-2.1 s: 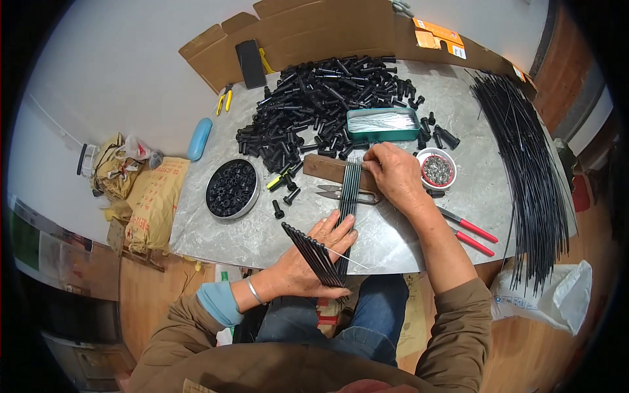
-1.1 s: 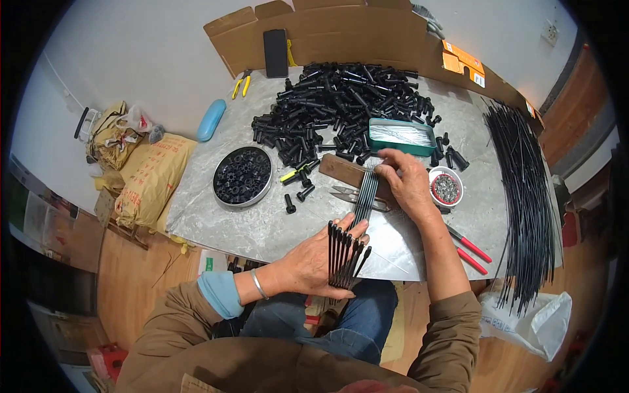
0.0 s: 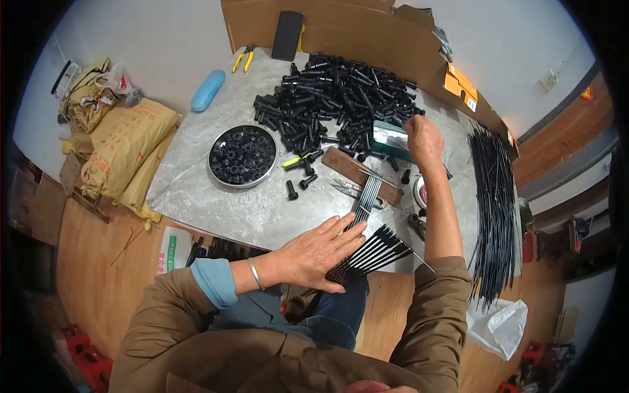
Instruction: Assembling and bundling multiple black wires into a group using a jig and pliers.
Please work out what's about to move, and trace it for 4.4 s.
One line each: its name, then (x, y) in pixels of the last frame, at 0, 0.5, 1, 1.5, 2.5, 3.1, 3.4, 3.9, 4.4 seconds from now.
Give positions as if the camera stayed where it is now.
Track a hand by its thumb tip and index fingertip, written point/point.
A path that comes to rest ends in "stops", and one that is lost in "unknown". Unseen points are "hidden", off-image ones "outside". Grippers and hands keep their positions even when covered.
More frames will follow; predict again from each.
thin silver wire: (405, 125) (378, 176) (376, 176) (375, 175) (372, 174) (373, 173) stops
right hand: (407, 126)/(409, 127) (398, 184)/(394, 178) (398, 185)/(394, 178) (398, 184)/(392, 178) (393, 179)/(390, 174) (388, 175)/(388, 170) (397, 179)/(397, 173) (397, 181)/(397, 178) (397, 183)/(397, 179)

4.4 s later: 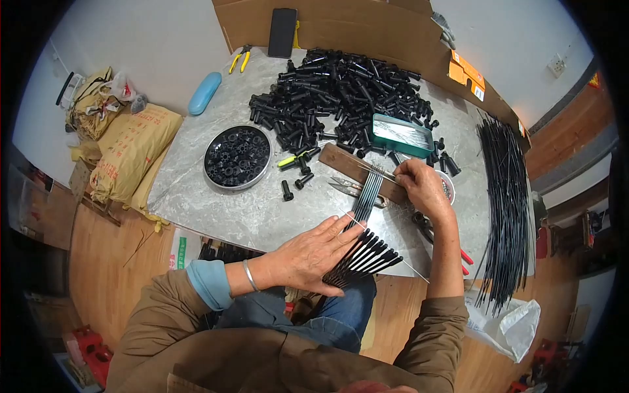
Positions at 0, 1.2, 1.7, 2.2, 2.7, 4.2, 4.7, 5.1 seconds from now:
bundle of black wire ribs: (361, 247) (361, 247) (355, 250) (341, 249) stops
right hand: (402, 179)/(403, 174) (402, 178)/(402, 174) (400, 177)/(400, 173) (398, 174)/(395, 172) (396, 173)/(393, 170) (396, 169)/(389, 164) (390, 169)/(378, 163) (387, 169)/(377, 163)

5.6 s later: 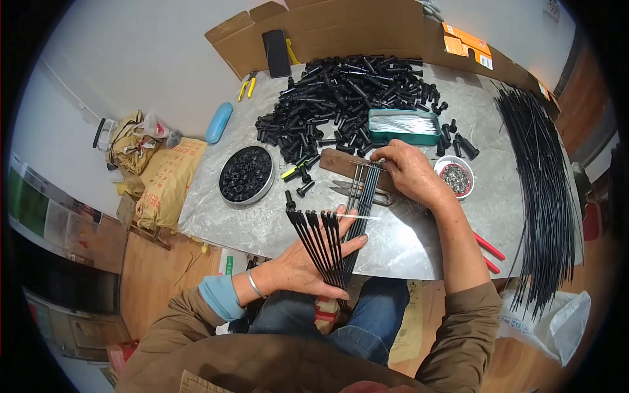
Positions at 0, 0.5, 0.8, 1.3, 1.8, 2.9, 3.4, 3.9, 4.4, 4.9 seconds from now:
bundle of black wire ribs: (334, 243) (329, 241) (329, 242) (335, 246) hidden (352, 236) (372, 239) (363, 240) (335, 247) (330, 250)
awl with yellow-green handle: (293, 170) (293, 170) (293, 170) (293, 170) (293, 170) (293, 170) (291, 170) (277, 153) (409, 158) (421, 147)
right hand: (386, 164)/(376, 159) (384, 162)/(376, 159) (382, 162)/(374, 157) (388, 164)/(384, 160) (372, 157)/(376, 157) (377, 138)/(378, 136) (297, 173)/(296, 166) (285, 152)/(284, 147) (424, 150)/(422, 146) (433, 158)/(427, 152)

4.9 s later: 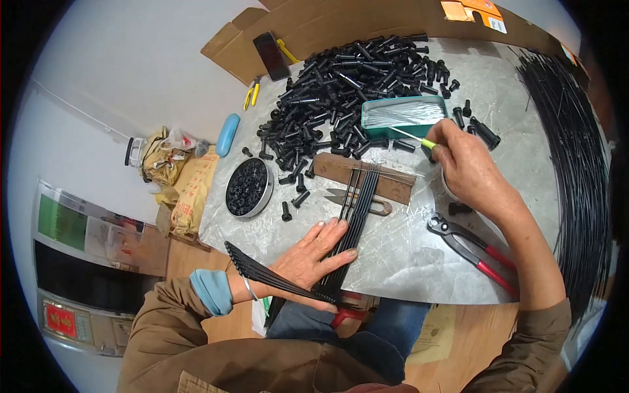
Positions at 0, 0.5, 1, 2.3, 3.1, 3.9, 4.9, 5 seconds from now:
bundle of black wire ribs: (327, 261) (328, 261) (331, 262) (335, 259) (348, 256) (369, 267) (338, 279) (302, 292)
awl with yellow-green handle: (424, 141) (393, 168) (393, 168) (388, 169) (379, 161) (427, 145) (330, 217) (330, 217)
left hand: (333, 312)/(355, 252) (336, 311)/(356, 251) (337, 312)/(358, 252) (336, 312)/(360, 251) (342, 307)/(362, 249) (349, 305)/(361, 249) (365, 295)/(364, 234) (357, 300)/(345, 232)
right hand: (440, 153)/(433, 145) (405, 171)/(400, 164) (409, 170)/(403, 164) (405, 172)/(395, 164) (386, 159)/(377, 153) (432, 149)/(427, 140) (314, 276)/(319, 248) (312, 274)/(316, 249)

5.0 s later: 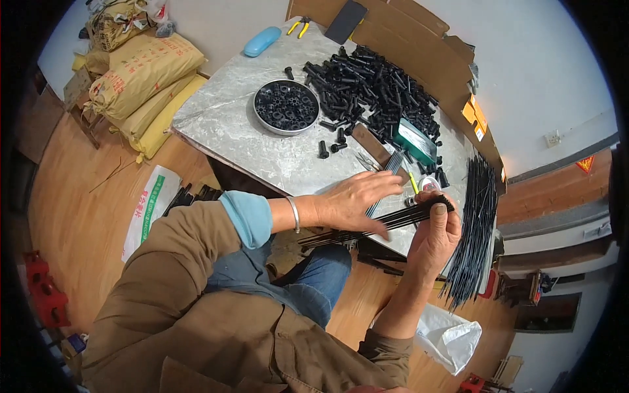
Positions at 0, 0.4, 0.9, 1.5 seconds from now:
left hand: (379, 239)/(403, 191) (422, 213)/(425, 199) (421, 203)/(421, 197) (414, 185)/(419, 185)
right hand: (438, 206)/(434, 195) (434, 200)/(433, 189) (438, 196)/(439, 187) (450, 195)/(445, 186)

